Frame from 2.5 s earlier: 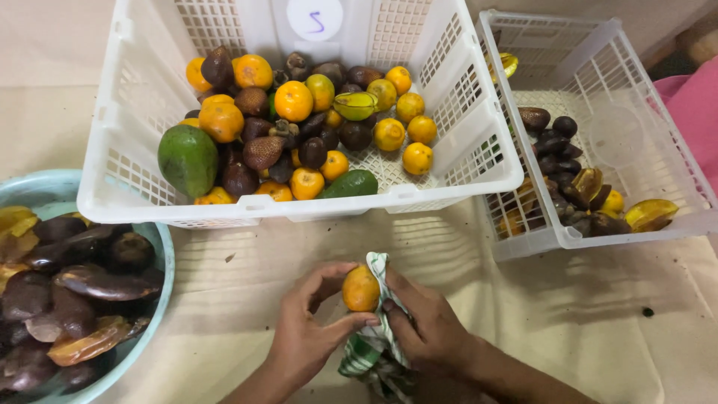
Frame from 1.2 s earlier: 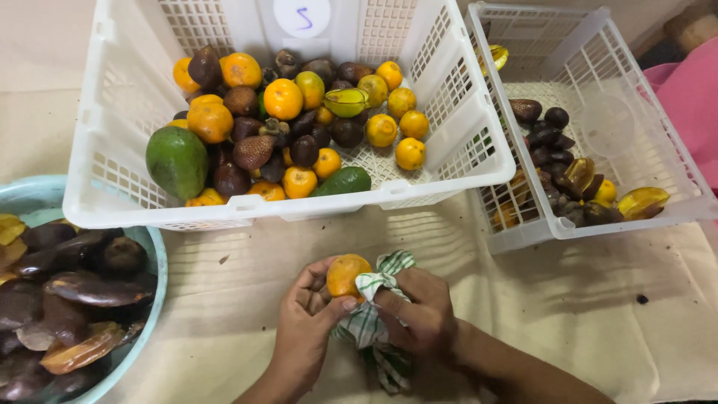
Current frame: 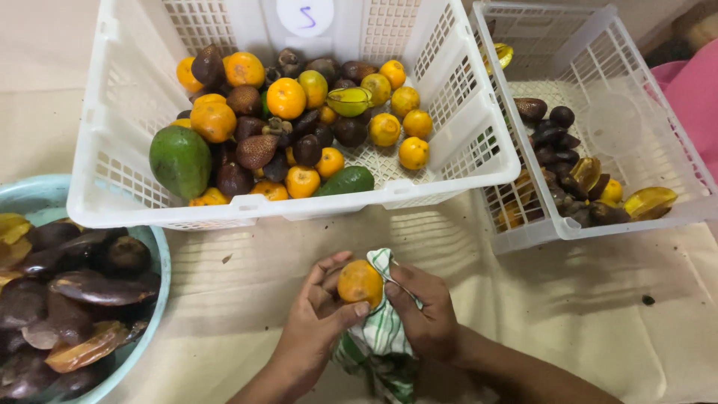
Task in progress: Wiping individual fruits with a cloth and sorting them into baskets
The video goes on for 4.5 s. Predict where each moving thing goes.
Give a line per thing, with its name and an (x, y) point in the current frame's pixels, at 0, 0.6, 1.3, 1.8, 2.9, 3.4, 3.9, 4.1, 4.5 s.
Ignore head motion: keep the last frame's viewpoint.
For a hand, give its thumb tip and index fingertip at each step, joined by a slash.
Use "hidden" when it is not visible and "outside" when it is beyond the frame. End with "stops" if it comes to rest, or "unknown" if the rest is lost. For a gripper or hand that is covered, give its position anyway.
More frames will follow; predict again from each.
small orange citrus fruit: (359, 284) (370, 302) (361, 292) (356, 288) (366, 307) (367, 305) (358, 280) (358, 280) (352, 271)
green and white checked cloth: (379, 325) (389, 330) (385, 333) (380, 329) (379, 342) (389, 335) (374, 325) (380, 325) (373, 323)
left hand: (367, 307)/(349, 256) (375, 323)/(365, 283) (367, 313)/(352, 281) (369, 313)/(346, 272) (378, 339)/(357, 285) (381, 334)/(352, 288) (366, 308)/(355, 260) (371, 307)/(356, 265) (361, 292)/(348, 241)
right hand: (390, 286)/(373, 275) (401, 302)/(379, 276) (394, 288)/(373, 288) (394, 301)/(375, 269) (393, 314)/(387, 307) (408, 310)/(396, 308) (387, 322)/(383, 316) (392, 290)/(381, 278) (382, 297)/(372, 277)

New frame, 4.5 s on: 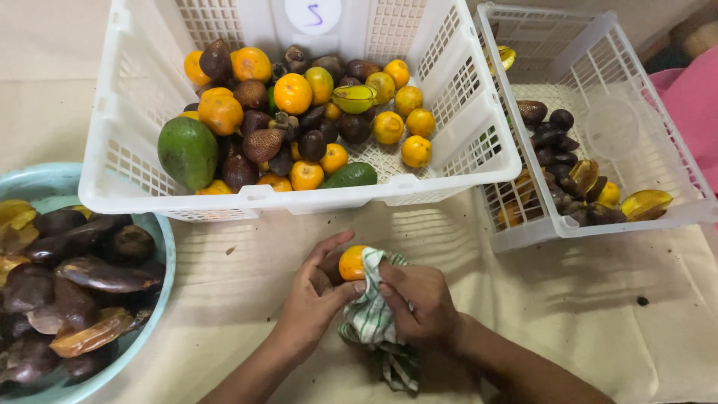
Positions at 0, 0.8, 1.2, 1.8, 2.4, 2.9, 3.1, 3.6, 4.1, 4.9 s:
small orange citrus fruit: (356, 264) (354, 267) (360, 275) (366, 273) (357, 273) (358, 273) (358, 273) (365, 280) (346, 268) (368, 278)
green and white checked cloth: (376, 314) (378, 312) (382, 312) (384, 319) (395, 308) (394, 308) (401, 294) (403, 306) (406, 314) (406, 314)
left hand: (364, 284)/(352, 235) (362, 289)/(355, 238) (366, 293)/(359, 253) (368, 294)/(363, 252) (371, 294)/(364, 247) (355, 275)/(368, 250) (356, 279)/(369, 250) (377, 304)/(371, 252) (366, 292)/(331, 228) (373, 305)/(360, 255)
right hand: (385, 289)/(376, 269) (385, 288)/(376, 267) (387, 285)/(374, 263) (398, 274)/(376, 250) (374, 293)/(381, 267) (386, 290)/(386, 276) (380, 303)/(405, 261) (388, 292)/(398, 282) (454, 304)/(437, 275) (372, 312)/(379, 270)

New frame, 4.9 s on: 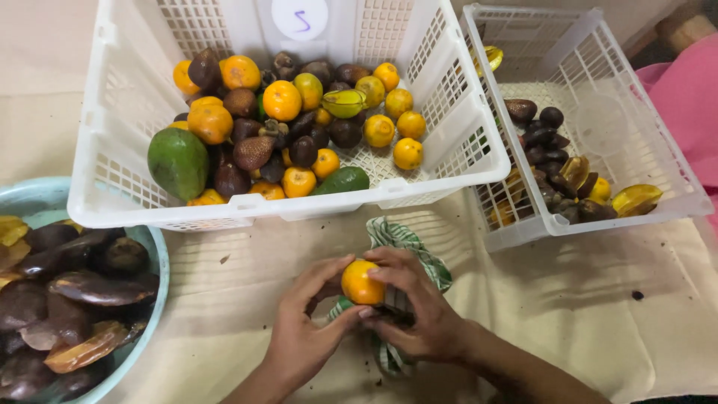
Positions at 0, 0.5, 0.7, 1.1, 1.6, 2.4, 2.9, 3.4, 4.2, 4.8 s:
small orange citrus fruit: (363, 283) (373, 276) (373, 280) (370, 280) (421, 249) (400, 201) (391, 181) stops
green and white checked cloth: (402, 281) (402, 281) (402, 281) (402, 281) (402, 281) (397, 299) (400, 296) (399, 292) (405, 298) (388, 319)
brown scaly snake fruit: (519, 110) (519, 110) (519, 110) (519, 110) (519, 110) (519, 110) (519, 110) (522, 109) (570, 153) (355, 302)
left hand: (369, 310)/(354, 260) (357, 302)/(337, 235) (374, 307)/(360, 251) (369, 306)/(361, 265) (396, 325)/(385, 273) (367, 323)/(373, 317) (374, 325)/(376, 314) (375, 326)/(377, 315) (397, 339)/(387, 303) (375, 309)/(367, 275)
right hand: (367, 318)/(372, 276) (378, 307)/(388, 259) (375, 307)/(396, 272) (391, 302)/(389, 253) (418, 298)/(418, 204) (359, 99)/(339, 60) (562, 138)/(549, 123) (526, 121)/(513, 92) (553, 156)/(572, 120) (391, 281)/(376, 269)

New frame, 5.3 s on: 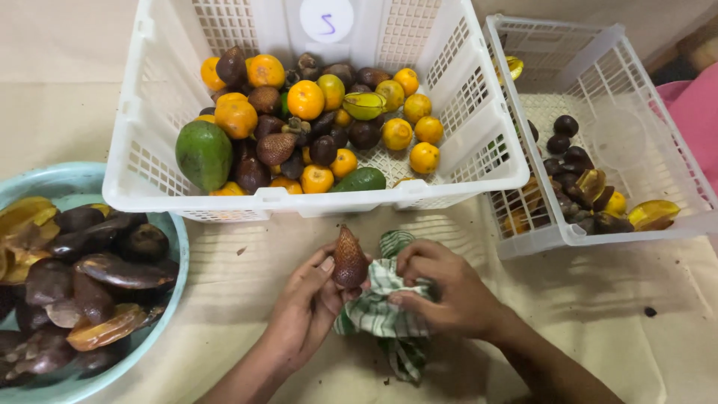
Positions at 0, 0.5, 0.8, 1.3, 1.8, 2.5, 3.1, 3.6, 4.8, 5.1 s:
green and white checked cloth: (388, 305) (402, 311) (375, 322) (387, 298) (396, 285) (395, 288) (394, 290) (393, 295) (401, 289) (392, 296)
brown scaly snake fruit: (349, 259) (353, 266) (349, 271) (352, 275) (357, 294) (352, 286) stops
left hand: (332, 262)/(347, 250) (355, 279)/(360, 252) (351, 277)/(360, 262) (348, 283)/(361, 250) (351, 282)/(379, 270) (343, 268)/(376, 262) (350, 277)/(369, 272) (347, 278)/(364, 276) (335, 266)/(364, 269) (338, 274)/(367, 272)
right hand: (395, 300)/(411, 292) (437, 279)/(420, 263) (392, 319)/(384, 288) (388, 309)/(369, 287) (387, 312)/(374, 284) (393, 305)/(378, 285) (377, 318)/(366, 300) (368, 308)/(385, 313) (370, 319)/(355, 308) (399, 294)/(385, 266)

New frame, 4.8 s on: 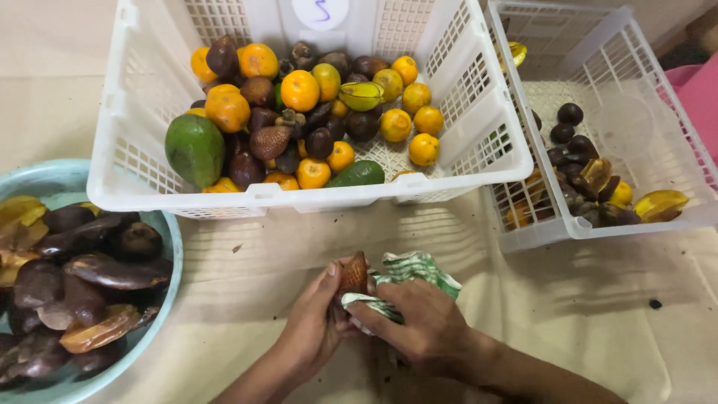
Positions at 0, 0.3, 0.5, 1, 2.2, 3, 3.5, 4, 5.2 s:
green and white checked cloth: (402, 287) (393, 295) (401, 287) (390, 292) (399, 289) (392, 290) (387, 310) (386, 294) (387, 287)
left hand: (333, 264)/(364, 266) (336, 272)/(367, 269) (347, 271)/(366, 266) (331, 263)/(360, 275) (328, 261)/(358, 262) (325, 260)/(357, 254) (328, 262)/(366, 261) (335, 261)/(364, 273) (321, 258)/(349, 260)
right hand: (370, 318)/(354, 307) (400, 292)/(385, 264) (376, 313)/(360, 292) (376, 296)/(365, 265) (366, 316)/(347, 296) (359, 312)/(343, 298) (392, 280)/(372, 243) (376, 308)/(366, 274) (372, 312)/(365, 288)

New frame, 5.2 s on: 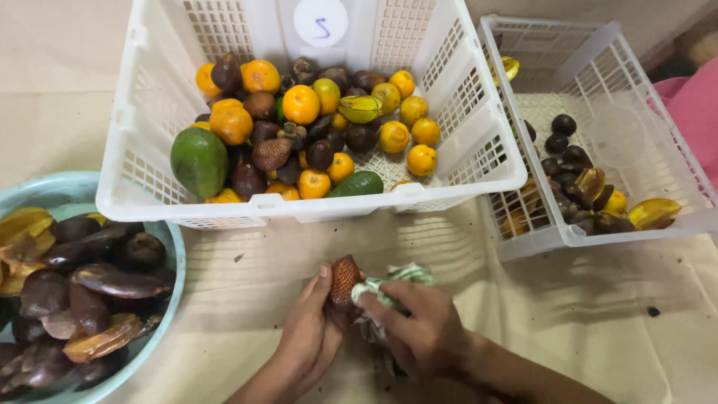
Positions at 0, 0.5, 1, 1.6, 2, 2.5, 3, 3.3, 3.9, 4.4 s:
green and white checked cloth: (386, 294) (384, 301) (380, 304) (393, 315) (405, 305) stops
brown scaly snake fruit: (344, 284) (342, 298) (348, 301) (341, 291) (351, 281) (387, 292) (360, 283) (377, 298) (379, 285) (417, 193)
left hand: (322, 267)/(350, 269) (327, 265)/(350, 264) (335, 272)/(363, 282) (327, 262)/(354, 269) (337, 285)/(346, 254) (386, 322)/(373, 273) (372, 304)/(355, 259) (363, 305)/(373, 289) (375, 311)/(364, 270) (388, 315)/(377, 275)
right hand: (373, 319)/(365, 296) (376, 316)/(360, 293) (374, 312)/(356, 279) (402, 275)/(377, 243) (418, 319)/(416, 306) (396, 300)/(382, 270) (398, 315)/(395, 296) (382, 321)/(378, 275) (404, 307)/(392, 290) (409, 217)/(427, 181)

